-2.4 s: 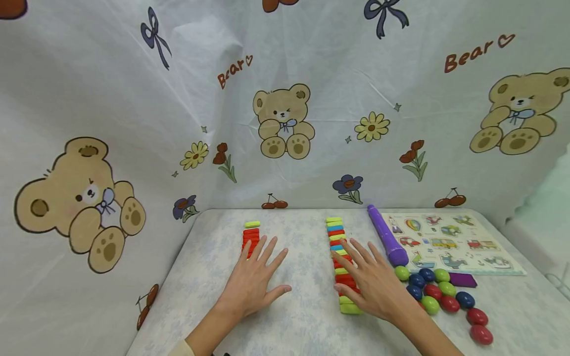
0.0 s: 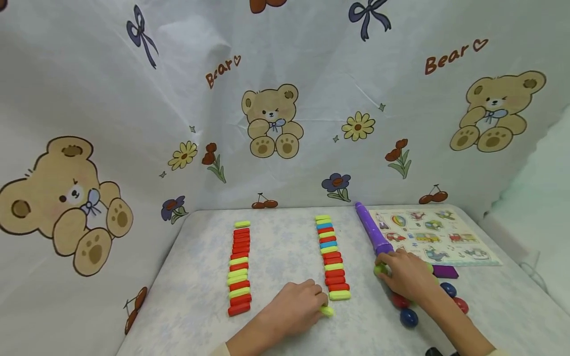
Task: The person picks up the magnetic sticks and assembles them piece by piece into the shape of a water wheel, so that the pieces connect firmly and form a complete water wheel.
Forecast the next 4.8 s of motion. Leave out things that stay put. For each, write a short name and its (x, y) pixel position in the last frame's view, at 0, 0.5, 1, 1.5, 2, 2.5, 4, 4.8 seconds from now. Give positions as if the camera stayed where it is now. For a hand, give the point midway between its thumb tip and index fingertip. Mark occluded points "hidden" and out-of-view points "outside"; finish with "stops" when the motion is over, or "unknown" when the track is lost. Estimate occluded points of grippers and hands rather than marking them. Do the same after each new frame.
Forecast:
green magnetic ball: (380, 269) (326, 290) (309, 286) (304, 299) (303, 310) (302, 311) (306, 306) (307, 304)
yellow-green magnetic stick: (327, 311) (300, 294) (293, 286) (290, 294) (291, 300) (291, 300) (290, 307) (290, 310)
yellow-green magnetic stick: (339, 295) (339, 295) (338, 294) (338, 294) (328, 301) (308, 295) (301, 288) (300, 294)
red magnetic stick: (338, 288) (338, 288) (338, 288) (338, 288) hidden hidden (330, 296) (314, 292)
left hand: (327, 315) (305, 299) (297, 292) (293, 297) (294, 304) (294, 305) (294, 313) (302, 300)
right hand: (381, 276) (329, 294) (311, 292) (342, 299) (332, 306) (314, 297) (337, 300) (319, 294)

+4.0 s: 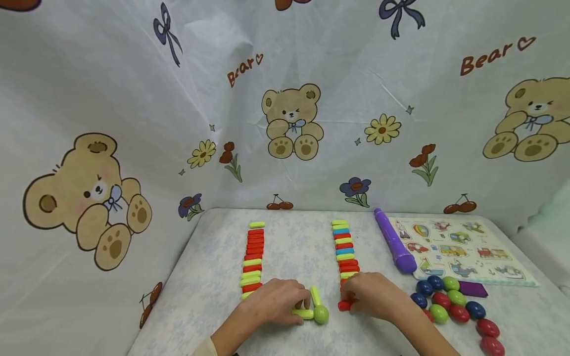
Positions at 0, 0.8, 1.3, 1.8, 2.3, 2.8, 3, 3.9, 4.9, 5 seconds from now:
yellow-green magnetic stick: (304, 314) (303, 317) (307, 329) (309, 331) (315, 332) (321, 334) (326, 335) (332, 336) (341, 328) (342, 325)
yellow-green magnetic stick: (315, 296) (314, 302) (310, 306) (311, 308) (310, 308) (311, 310) (315, 314) (309, 327) (317, 330) (319, 332)
red magnetic stick: (346, 306) (329, 301) (325, 298) (323, 295) (319, 293) (316, 292) (317, 298) (311, 307) (311, 312) (309, 313)
red magnetic stick: hidden hidden hidden (348, 290) (345, 296) (333, 298) (332, 299) (324, 295) (320, 300) (319, 301)
red magnetic stick: (349, 283) (349, 283) (349, 283) (349, 283) hidden hidden hidden (349, 285) (333, 298) (333, 298)
left hand: (308, 321) (316, 308) (315, 312) (315, 314) (315, 314) (317, 316) (322, 311) (316, 314) (322, 309) (321, 309)
right hand: (353, 311) (335, 303) (334, 300) (357, 296) (352, 302) (339, 303) (339, 302) (354, 289) (339, 303) (339, 301)

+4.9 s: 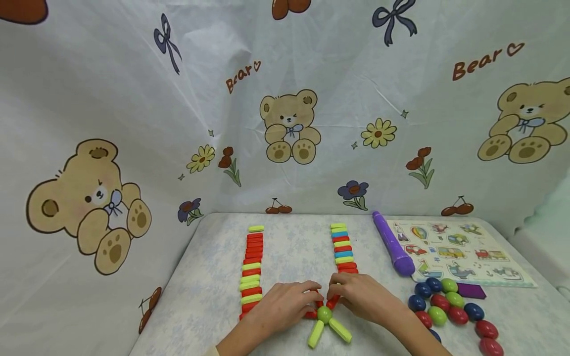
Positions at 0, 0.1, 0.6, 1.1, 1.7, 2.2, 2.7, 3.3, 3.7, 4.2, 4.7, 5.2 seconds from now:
yellow-green magnetic stick: (340, 330) (341, 328) (344, 315) (343, 315) (346, 319) (345, 320) (343, 323) (342, 328) (340, 336) (340, 338) (341, 331) (343, 322)
yellow-green magnetic stick: (316, 333) (318, 335) (331, 337) (332, 337) (330, 340) (329, 340) (327, 341) (323, 343) (317, 345) (316, 347) (321, 346) (329, 344)
red magnetic stick: (310, 315) (308, 316) (311, 329) (311, 330) (311, 329) (309, 329) (308, 328) (305, 328) (303, 327) (303, 327) (304, 330) (308, 333)
red magnetic stick: (319, 303) (318, 304) (311, 310) (312, 311) (313, 311) (314, 311) (313, 311) stops
red magnetic stick: (332, 301) (331, 300) (321, 296) (321, 296) (324, 297) (324, 298) (324, 298) (326, 301) (328, 304) (329, 305) (324, 303) (322, 300)
yellow-green magnetic stick: hidden hidden (350, 280) (347, 287) (337, 303) (336, 303) (337, 304) (338, 310) (338, 315) (339, 318) (337, 312) (335, 305)
dark blue magnetic ball: (417, 303) (417, 303) (417, 303) (417, 303) (417, 303) (417, 303) (417, 303) (380, 286) (344, 288) (335, 289) (327, 287) (320, 284)
right hand: (338, 305) (338, 304) (353, 286) (350, 292) (341, 309) (370, 295) (416, 306) (383, 293) (348, 296) (340, 295) (357, 291) (417, 311)

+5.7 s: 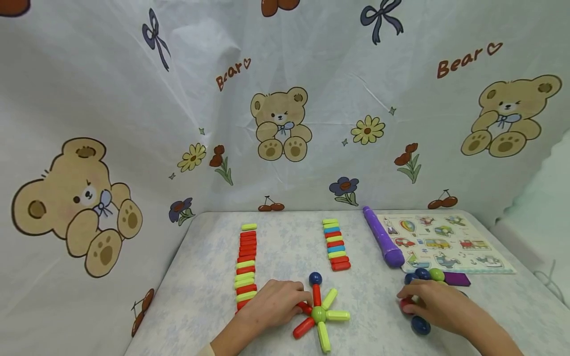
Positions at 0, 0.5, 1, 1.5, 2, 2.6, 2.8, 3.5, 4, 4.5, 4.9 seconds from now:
yellow-green magnetic stick: (338, 315) (337, 317) (338, 318) (340, 317) (340, 312) (335, 309) (336, 308) (339, 306) stops
yellow-green magnetic stick: (324, 337) (323, 337) (323, 337) (328, 337) (333, 335) (338, 335) (342, 333) (343, 335) (341, 336) (342, 335) (342, 331)
red magnetic stick: (304, 327) (303, 327) (303, 327) (308, 328) (313, 332) (319, 340) (325, 341) (324, 342) (321, 342) (323, 341) (326, 340)
red magnetic stick: (305, 308) (306, 308) (306, 308) (307, 311) (307, 315) (306, 329) (310, 331) hidden hidden (304, 333) (307, 332)
yellow-green magnetic stick: (330, 299) (330, 300) (331, 300) (332, 299) (329, 297) (321, 299) (322, 299) hidden hidden (323, 308) hidden
dark blue magnetic ball: (315, 279) (317, 279) (317, 278) (315, 279) (307, 281) (297, 288) (298, 288) (295, 292) hidden hidden hidden
red magnetic ball: (407, 305) (369, 289) (343, 286) (341, 285) (333, 282) (320, 282) stops
dark blue magnetic ball: (420, 325) (420, 325) (420, 325) (420, 325) (420, 325) (416, 323) (406, 319) (359, 302) (349, 297) (347, 296) (344, 291)
left hand: (311, 315) (311, 314) (311, 312) (316, 313) (318, 319) (321, 322) (327, 321) (338, 313) (338, 314) (336, 322) (332, 323)
right hand: (406, 309) (369, 295) (345, 295) (343, 293) (391, 309) (414, 334) (404, 329) (362, 310) (351, 305) (352, 302) (395, 301)

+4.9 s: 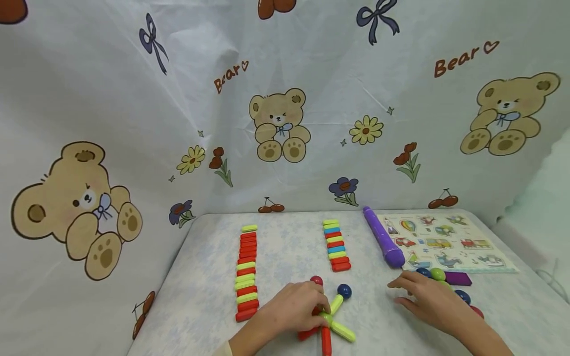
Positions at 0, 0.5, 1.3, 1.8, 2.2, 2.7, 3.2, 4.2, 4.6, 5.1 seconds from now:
green magnetic ball: (327, 319) (320, 314) hidden hidden hidden hidden hidden (318, 308) (316, 308) hidden
yellow-green magnetic stick: (336, 304) (323, 295) hidden hidden hidden hidden hidden hidden hidden hidden
yellow-green magnetic stick: (343, 331) (338, 319) (339, 319) (341, 316) (341, 315) (340, 315) (339, 315) (330, 297) (323, 292) (324, 290)
red magnetic stick: (326, 341) (329, 336) (332, 340) (331, 341) (329, 340) (328, 340) (327, 339) (336, 319) (334, 313) (335, 310)
red magnetic stick: (307, 333) (309, 337) (307, 347) (307, 346) (306, 345) (305, 344) (304, 343) (324, 335) (326, 332) (329, 333)
dark blue magnetic ball: hidden hidden (282, 308) (281, 308) (280, 308) (280, 307) (279, 306) (286, 336) (290, 344) (294, 347)
red magnetic ball: (316, 281) (297, 280) (296, 286) (295, 286) (295, 286) (295, 286) (294, 285) hidden hidden hidden
dark blue magnetic ball: (344, 291) (325, 281) (323, 280) (322, 281) (321, 281) (321, 281) (320, 280) (298, 278) (287, 281) (287, 286)
green magnetic ball: (427, 303) (426, 303) (398, 308) (366, 314) (355, 314) (354, 314) (353, 315) (339, 287) (327, 281) (325, 279)
dark blue magnetic ball: (413, 280) (413, 280) (413, 280) (413, 280) (413, 280) (413, 280) (413, 280) (413, 281) (407, 285) (378, 302)
left hand: (333, 324) (327, 320) (346, 323) (345, 319) (345, 318) (345, 319) (343, 318) (329, 320) (328, 317) (335, 317)
right hand: (395, 301) (420, 311) (397, 317) (368, 323) (356, 323) (354, 323) (354, 323) (411, 284) (407, 289) (378, 309)

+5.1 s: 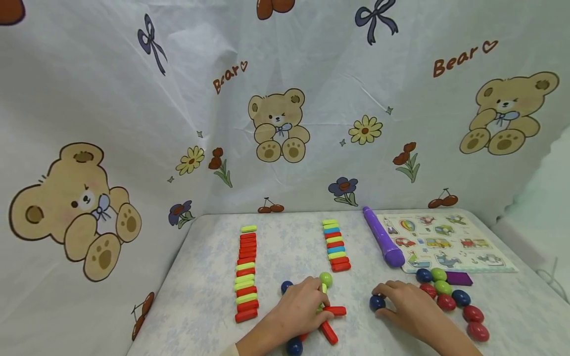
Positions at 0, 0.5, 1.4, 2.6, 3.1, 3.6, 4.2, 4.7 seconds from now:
yellow-green magnetic stick: (323, 291) (324, 290) hidden hidden hidden hidden hidden (307, 290)
red magnetic stick: (335, 311) (336, 311) (332, 299) (328, 290) (329, 290) (329, 290) (327, 293) (324, 294)
red magnetic stick: (329, 333) (329, 333) (332, 320) (333, 314) stops
red magnetic stick: (303, 336) (303, 336) (312, 330) (317, 333) (317, 332) (317, 332) stops
dark blue magnetic ball: (294, 347) (294, 347) (309, 349) (319, 349) stops
dark blue magnetic ball: (287, 287) (287, 287) hidden (275, 304) stops
green magnetic ball: (325, 279) (325, 280) (312, 274) (301, 275) stops
dark blue magnetic ball: (378, 302) (353, 309) (345, 291) (334, 282) stops
red magnetic ball: (427, 291) (427, 291) hidden (415, 292) (363, 314) (351, 321) (350, 325) (349, 325)
left hand: (335, 317) (335, 317) (328, 317) (336, 318) (336, 318) (336, 318) (326, 309) (262, 315)
right hand: (378, 309) (355, 317) (407, 299) (416, 297) (363, 321) (352, 328) (340, 289) (339, 286)

